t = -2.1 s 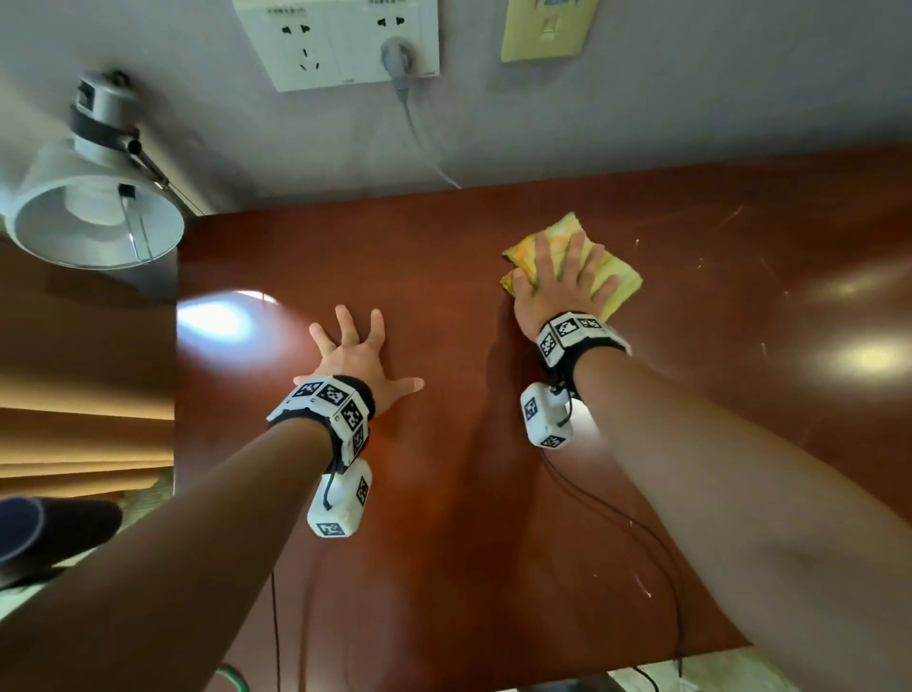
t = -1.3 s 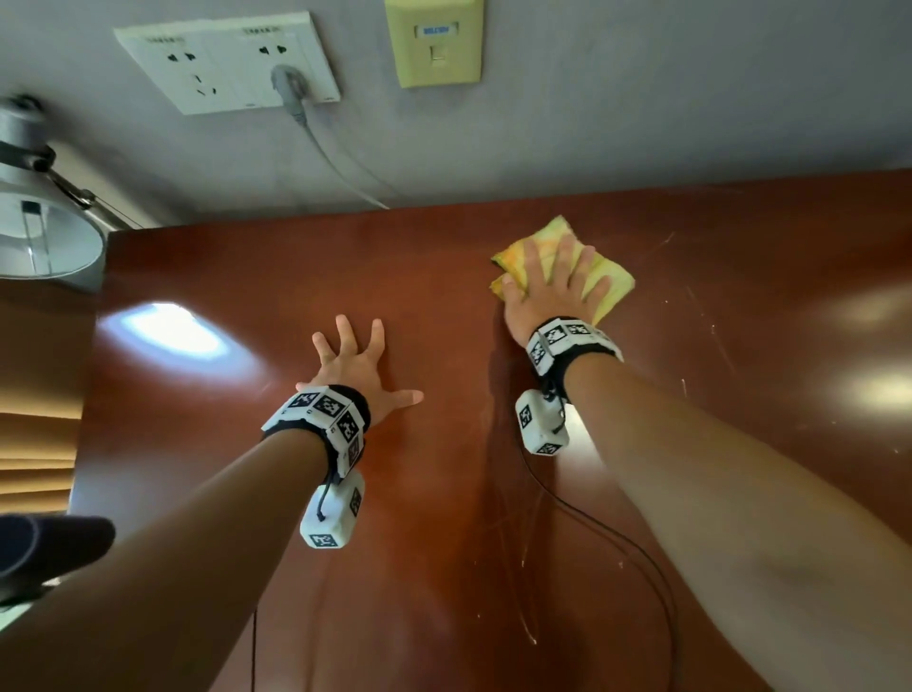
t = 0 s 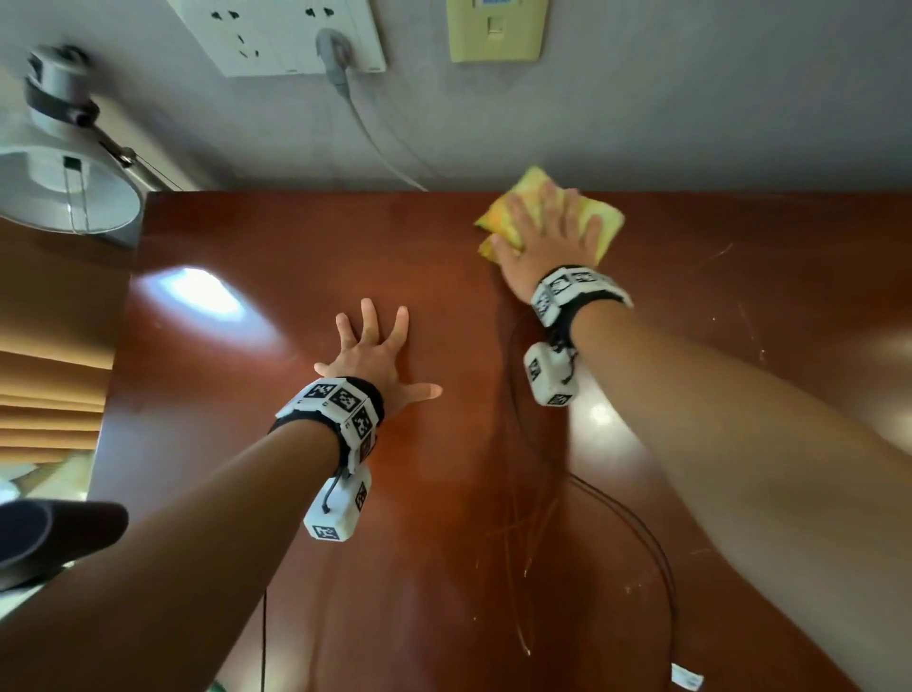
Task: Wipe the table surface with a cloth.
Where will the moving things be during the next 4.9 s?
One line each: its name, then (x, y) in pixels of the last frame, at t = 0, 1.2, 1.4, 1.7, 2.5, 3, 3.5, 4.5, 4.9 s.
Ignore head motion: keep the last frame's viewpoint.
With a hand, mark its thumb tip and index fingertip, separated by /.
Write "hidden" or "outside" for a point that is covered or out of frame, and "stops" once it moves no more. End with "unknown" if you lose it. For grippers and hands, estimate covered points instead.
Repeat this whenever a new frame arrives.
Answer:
yellow cleaning cloth: (550, 223) (489, 350) (513, 346) (601, 353) (550, 435) (604, 463) (467, 509) (527, 547) (558, 572)
left hand: (440, 390)/(404, 311) (441, 387)/(404, 310) (436, 395)/(404, 311) (420, 454)/(405, 374) (412, 490)/(412, 411) (412, 489)/(412, 410) stops
right hand: (497, 238)/(513, 198) (437, 375)/(450, 330) (466, 369)/(480, 322) (538, 359)/(569, 319) (483, 442)/(519, 397) (541, 464)/(579, 420) (406, 534)/(432, 478) (471, 565)/(496, 509) (493, 559)/(538, 522)

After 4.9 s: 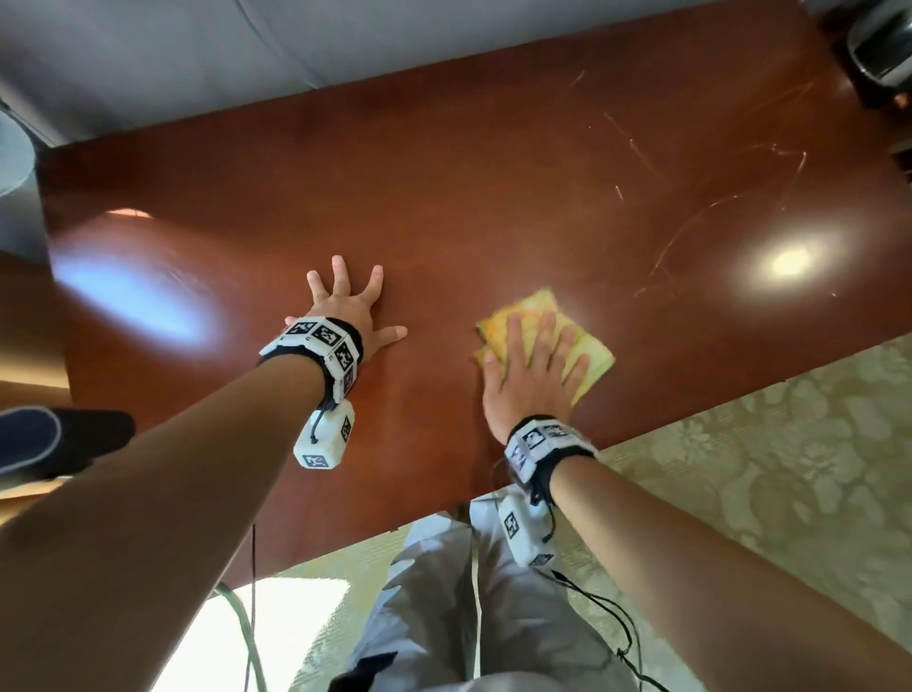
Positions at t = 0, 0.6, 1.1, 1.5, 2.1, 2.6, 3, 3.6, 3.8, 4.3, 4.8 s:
yellow cleaning cloth: (544, 341) (597, 325) (497, 374) (583, 340) (565, 338) (658, 303) (639, 293) (616, 338) (634, 337) (558, 410) (627, 378)
left hand: (406, 331)/(380, 269) (406, 330)/(379, 269) (407, 329)/(379, 269) (405, 326)/(381, 273) (483, 321)/(455, 268) (548, 325)/(499, 256) (548, 326)/(496, 256) (527, 345)/(498, 271) (515, 376)/(495, 302) (489, 381)/(484, 331) (492, 385)/(483, 334)
right hand: (491, 355)/(516, 315) (551, 342)/(571, 304) (456, 413)/(460, 364) (536, 361)/(556, 320) (528, 371)/(529, 327) (611, 327)/(620, 287) (611, 325)/(602, 287) (582, 373)/(579, 330) (606, 363)/(596, 324) (514, 441)/(521, 392) (585, 400)/(597, 357)

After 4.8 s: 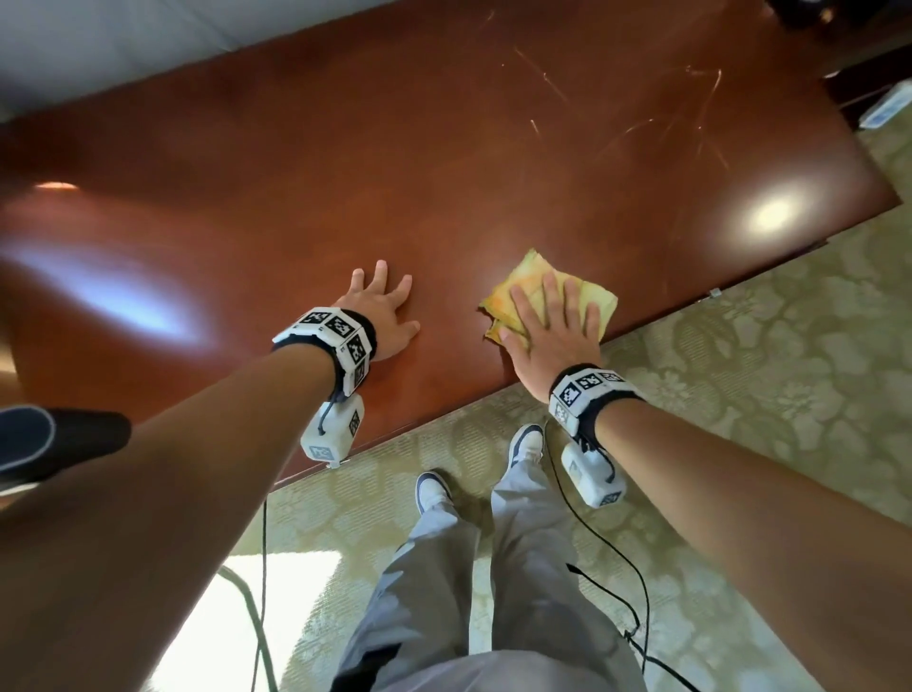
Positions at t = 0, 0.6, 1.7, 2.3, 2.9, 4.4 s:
yellow cleaning cloth: (549, 301) (456, 354) (703, 234) (738, 213) (664, 230) (635, 200)
left hand: (418, 319)/(409, 274) (420, 295)/(409, 267) (611, 268)/(569, 209) (608, 274)/(572, 209) (607, 280)/(569, 213) (602, 280)/(565, 213)
right hand: (509, 326)/(521, 286) (428, 395)/(422, 348) (656, 257)/(662, 221) (697, 233)/(704, 201) (634, 253)/(630, 221) (602, 241)/(599, 200)

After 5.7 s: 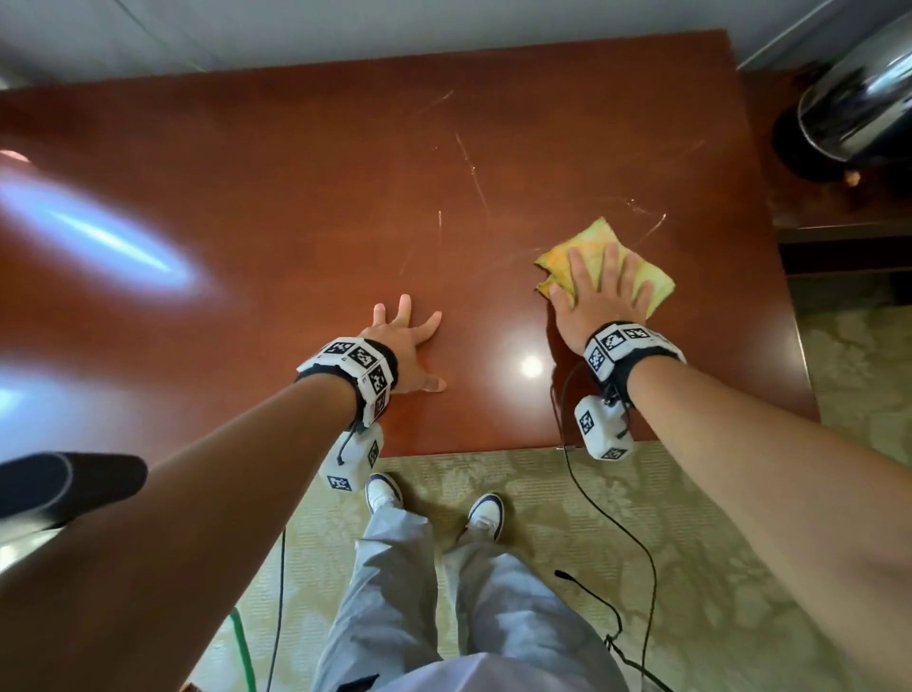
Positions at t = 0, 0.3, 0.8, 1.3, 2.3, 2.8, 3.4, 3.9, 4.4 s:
yellow cleaning cloth: (604, 271) (513, 290) (565, 261) (423, 261) (456, 227) (387, 224) (406, 212) (383, 209) (413, 263)
left hand: (446, 385)/(439, 312) (440, 380)/(437, 312) (373, 312)/(339, 237) (360, 305)/(328, 226) (367, 310)/(335, 231) (355, 312)/(342, 241) (359, 313)/(335, 232) (351, 312)/(320, 230) (381, 316)/(357, 243)
right hand: (558, 285)/(577, 253) (468, 316)/(481, 275) (515, 269)/(543, 240) (374, 280)/(390, 245) (412, 242)/(435, 211) (343, 251)/(352, 215) (363, 235)/(374, 202) (345, 239)/(345, 209) (382, 302)/(372, 275)

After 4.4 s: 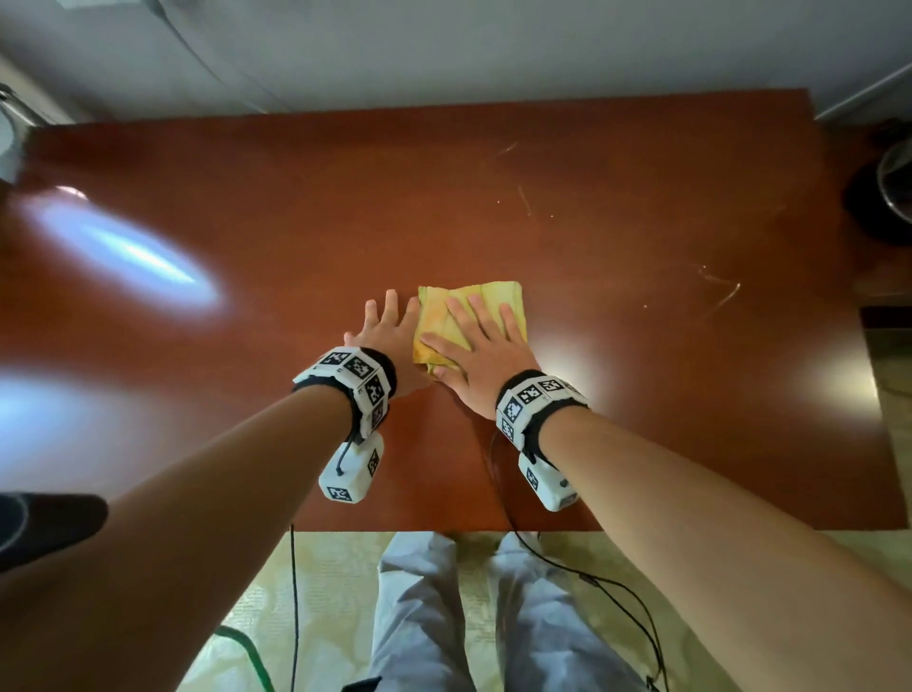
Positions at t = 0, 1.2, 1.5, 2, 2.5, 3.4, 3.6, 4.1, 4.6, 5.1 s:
yellow cleaning cloth: (470, 324) (740, 273) (697, 274) (725, 277) (621, 290) (574, 303) (588, 315) (816, 304) (695, 279) (778, 304)
left hand: (436, 378)/(412, 299) (567, 365)/(528, 281) (565, 366)/(528, 282) (565, 365)/(528, 281) (560, 363)/(527, 281) (514, 302)/(512, 286) (548, 298)/(539, 260) (621, 314)/(615, 268) stops
right hand: (438, 365)/(427, 333) (682, 282)/(693, 255) (637, 286)/(649, 255) (671, 292)/(679, 263) (571, 315)/(571, 281) (526, 335)/(528, 296) (543, 345)/(542, 312) (757, 300)/(782, 277) (654, 300)/(657, 267) (715, 305)/(737, 276)

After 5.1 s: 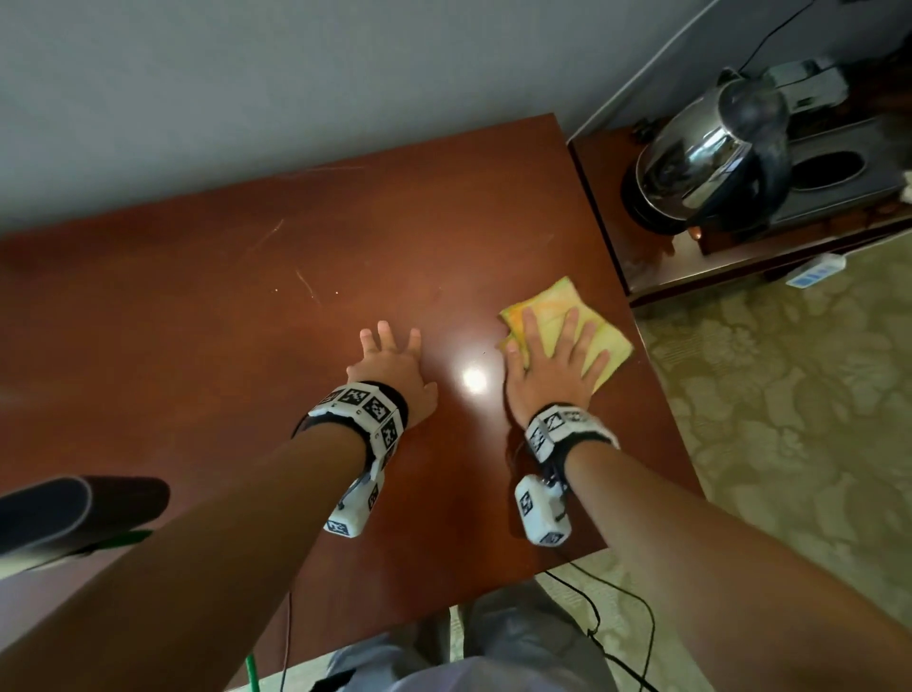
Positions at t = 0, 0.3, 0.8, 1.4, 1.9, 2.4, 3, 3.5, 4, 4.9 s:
yellow cleaning cloth: (564, 332) (537, 344) (566, 328) (536, 249) (434, 274) (472, 238) (416, 238) (265, 289) (308, 245) (227, 253)
left hand: (431, 382)/(412, 326) (436, 380)/(412, 324) (430, 375)/(410, 325) (378, 349)/(328, 306) (369, 354)/(272, 319) (369, 352)/(270, 317) (308, 350)/(240, 300) (210, 351)/(131, 299) (216, 350)/(136, 299) (214, 354)/(139, 301)
right hand: (512, 346)/(528, 310) (495, 367)/(506, 329) (513, 340)/(531, 305) (490, 262)/(502, 232) (398, 309)/(395, 273) (425, 267)/(429, 232) (376, 266)/(383, 231) (226, 329)/(228, 291) (262, 276)/(270, 238) (190, 294)/(188, 256)

